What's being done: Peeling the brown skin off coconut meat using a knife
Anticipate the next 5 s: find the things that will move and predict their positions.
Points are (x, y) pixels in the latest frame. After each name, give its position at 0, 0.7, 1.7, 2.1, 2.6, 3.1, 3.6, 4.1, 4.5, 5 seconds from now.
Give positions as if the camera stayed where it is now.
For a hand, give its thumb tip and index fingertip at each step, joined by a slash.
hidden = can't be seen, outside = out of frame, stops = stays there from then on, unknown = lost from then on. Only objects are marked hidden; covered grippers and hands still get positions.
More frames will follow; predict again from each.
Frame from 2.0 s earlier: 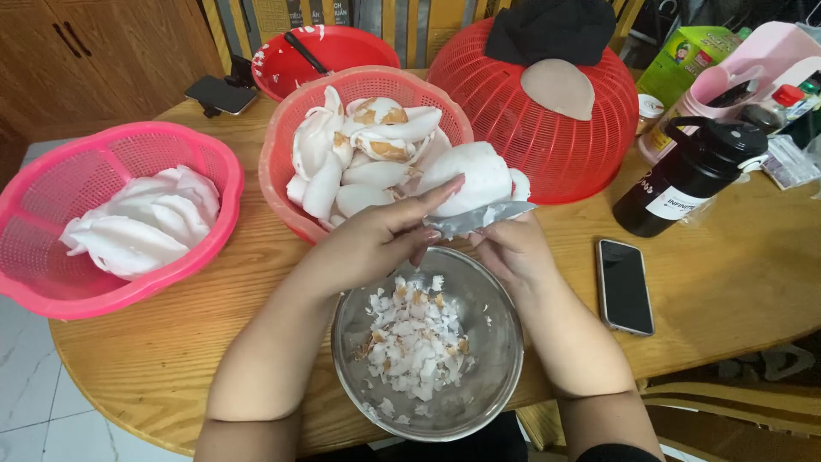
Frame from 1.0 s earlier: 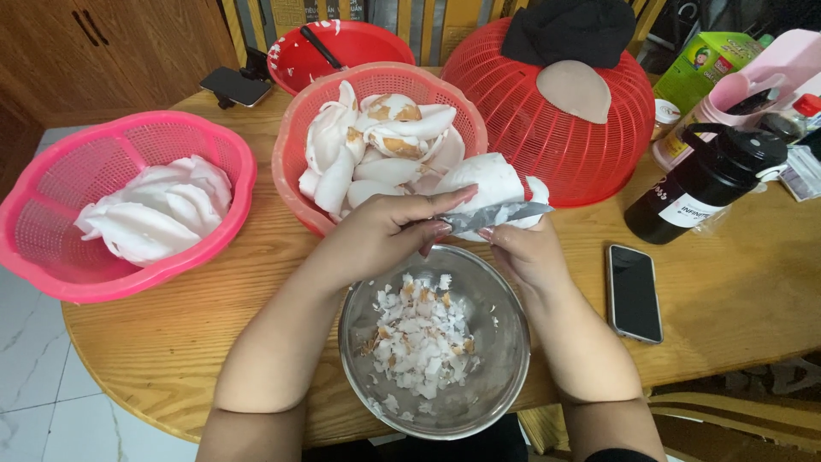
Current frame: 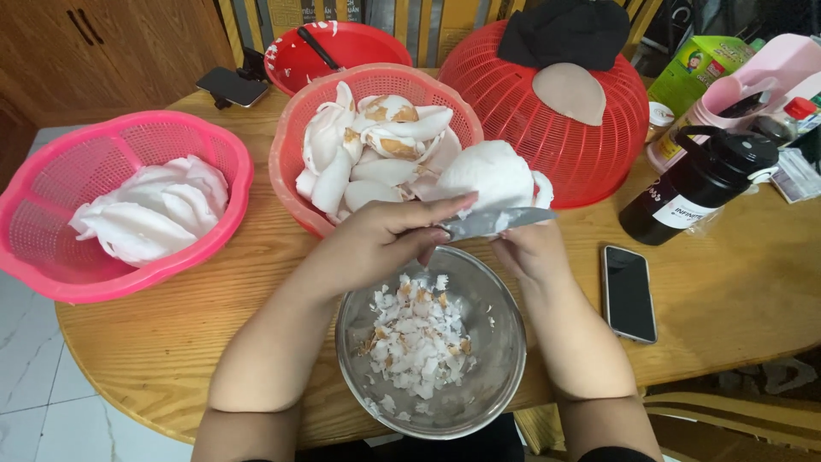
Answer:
small steel knife: (477, 223) (468, 233) (465, 238) (468, 239) (457, 238) (461, 245) (464, 248) (463, 245) (466, 248) (459, 257)
curved white coconut meat piece: (491, 182) (482, 196) (481, 204) (480, 209) (474, 213) (474, 220) (473, 225) (473, 211) (471, 217) (466, 228)
left hand: (444, 233)/(471, 197) (437, 235)/(466, 210) (435, 235)/(467, 213) (427, 239)/(460, 226) (431, 240)/(463, 208) (430, 245)/(457, 228) (427, 245)/(456, 235) (431, 250)/(450, 172) (431, 248)/(451, 176) (430, 257)/(453, 191)
right hand: (478, 224)/(495, 167) (477, 236)/(487, 184) (486, 240)/(484, 187) (481, 244)/(482, 186) (476, 247)/(473, 206) (476, 250)/(474, 226) (471, 265)/(473, 243) (480, 253)/(483, 227) (472, 264)/(476, 247) (488, 258)/(486, 245)

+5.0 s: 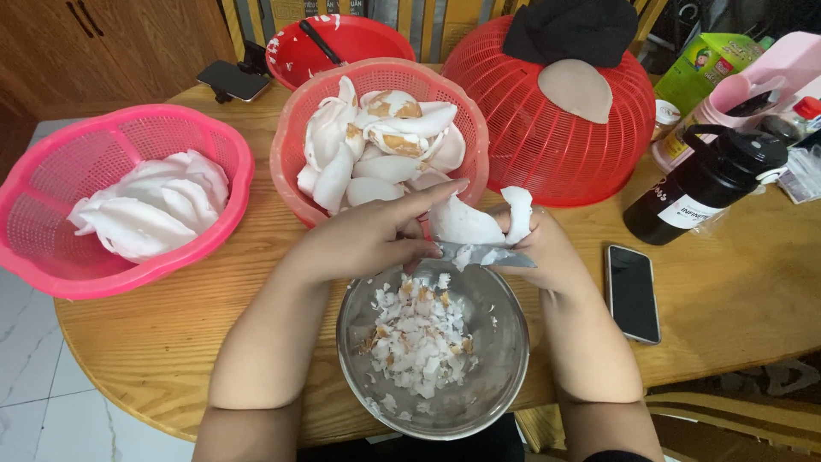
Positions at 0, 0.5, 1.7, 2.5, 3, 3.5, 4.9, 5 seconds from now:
small steel knife: (464, 254) (469, 252) (465, 255) (469, 252) (475, 246) (469, 255) (470, 239) (466, 230)
curved white coconut meat piece: (471, 225) (471, 230) (474, 231) (473, 236) (473, 242) (483, 232) (478, 253) (483, 246)
left hand: (435, 254)/(459, 186) (438, 247)/(463, 202) (436, 253)/(468, 197) (444, 248)/(475, 211) (447, 247)/(475, 223) (431, 248)/(465, 203) (435, 238)/(462, 224) (434, 233)/(463, 211)
right hand: (492, 255)/(490, 242) (474, 269)/(475, 249) (474, 273)/(468, 236) (472, 272)/(471, 246) (470, 268)/(470, 248) (479, 258)/(491, 250) (477, 276)/(481, 255) (484, 268)/(493, 249)

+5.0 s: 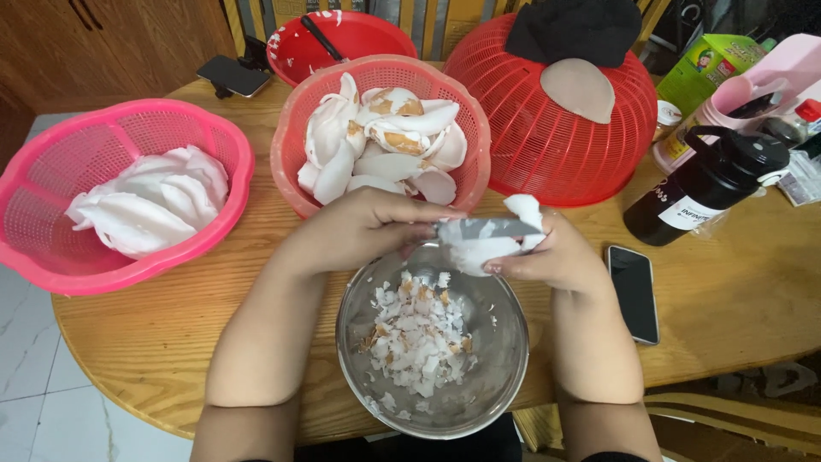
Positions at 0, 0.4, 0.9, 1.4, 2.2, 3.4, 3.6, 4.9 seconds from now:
small steel knife: (470, 230) (481, 242) (478, 257) (481, 260) (470, 257) (483, 247) (486, 247) (486, 240)
curved white coconut meat piece: (485, 246) (495, 228) (491, 220) (484, 229) (470, 221) (471, 225) (471, 225) (480, 211)
left hand: (437, 233)/(466, 211) (445, 242)/(489, 195) (440, 256)/(463, 170) (445, 256)/(476, 197) (436, 254)/(457, 178) (440, 242)/(464, 193) (446, 243)/(468, 194) (450, 240)/(485, 205)
right hand: (486, 268)/(495, 249) (496, 262)/(505, 246) (500, 254)/(507, 237) (484, 256)/(485, 215) (473, 262)/(472, 211) (467, 272)/(469, 233) (467, 270)/(473, 234) (476, 257)/(479, 213)

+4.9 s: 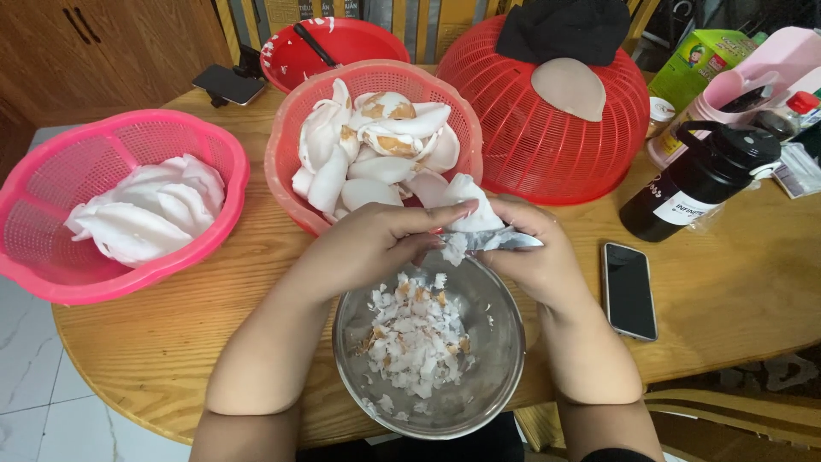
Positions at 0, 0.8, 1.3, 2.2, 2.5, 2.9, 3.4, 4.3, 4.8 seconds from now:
small steel knife: (475, 240) (482, 237) (465, 202) (472, 240) (475, 205) (481, 231) (488, 222) (468, 244) (470, 239)
curved white coconut meat piece: (470, 210) (469, 212) (460, 230) (465, 222) (463, 232) (473, 202) (470, 218) (462, 212) (457, 218)
left hand: (439, 241)/(472, 205) (446, 240)/(478, 219) (432, 214)/(458, 186) (441, 240)/(470, 216) (439, 216)/(464, 195) (446, 236)/(470, 181) (451, 230)/(478, 189) (434, 245)/(452, 172) (437, 239)/(455, 189)
right hand: (466, 256)/(468, 213) (467, 255)/(474, 227) (448, 256)/(453, 234) (455, 259)/(462, 234) (453, 259)/(458, 237) (469, 246)/(469, 206) (459, 237)/(466, 245) (461, 256)/(463, 202) (455, 258)/(461, 218)

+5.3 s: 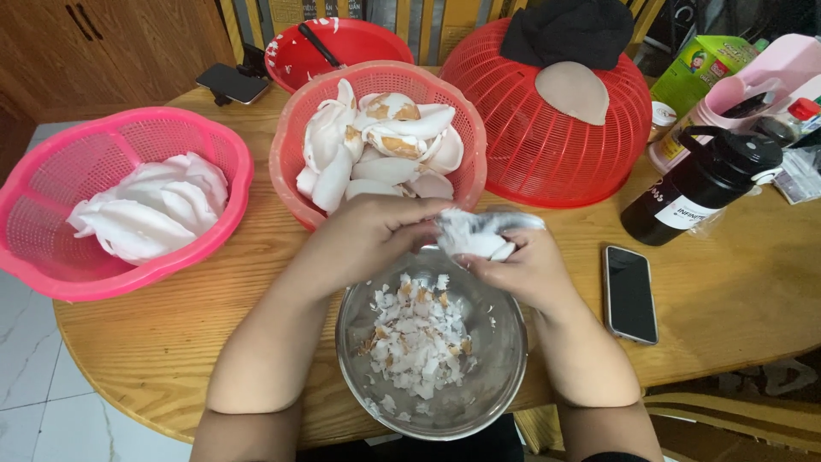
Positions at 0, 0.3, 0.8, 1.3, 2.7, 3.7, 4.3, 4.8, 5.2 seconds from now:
small steel knife: (477, 223) (469, 252) (477, 245) (473, 243) (484, 246) (471, 245) (503, 227) (486, 251) (489, 245)
curved white coconut meat piece: (472, 239) (466, 230) (472, 236) (478, 250) (500, 198) (489, 187) (495, 184) (487, 202) (487, 202)
left hand: (439, 229)/(462, 196) (436, 248)/(465, 200) (439, 243)/(468, 210) (443, 245)/(468, 224) (447, 242)/(483, 214) (408, 260)/(451, 276) (479, 249)/(498, 176) (468, 263)/(497, 203) (464, 259)/(491, 210)
right hand: (464, 268)/(471, 250) (460, 266)/(465, 237) (463, 264)/(468, 236) (459, 267)/(463, 239) (487, 238)/(490, 239) (494, 202)/(499, 172) (503, 215)/(510, 168) (484, 255)/(500, 178) (476, 254)/(503, 164)

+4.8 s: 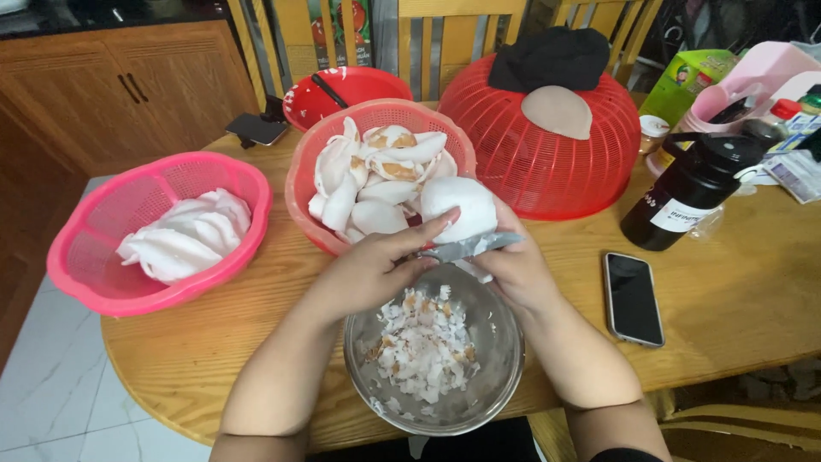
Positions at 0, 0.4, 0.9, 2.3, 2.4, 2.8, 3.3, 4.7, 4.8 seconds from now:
small steel knife: (454, 249) (457, 244) (451, 244) (460, 234) (458, 232) (449, 202) (455, 233) stops
left hand: (439, 260)/(462, 207) (436, 257)/(457, 214) (432, 255)/(454, 211) (437, 246)/(457, 214) (436, 245)/(457, 215) (425, 228)/(441, 198) (431, 246)/(442, 184) (440, 242)/(454, 201) (441, 244)/(456, 204)
right hand: (459, 256)/(470, 188) (451, 255)/(471, 176) (448, 253)/(463, 175) (447, 251)/(465, 183) (446, 251)/(464, 185) (444, 249)/(460, 184) (461, 239)/(482, 171) (458, 248)/(479, 176) (464, 249)/(483, 177)

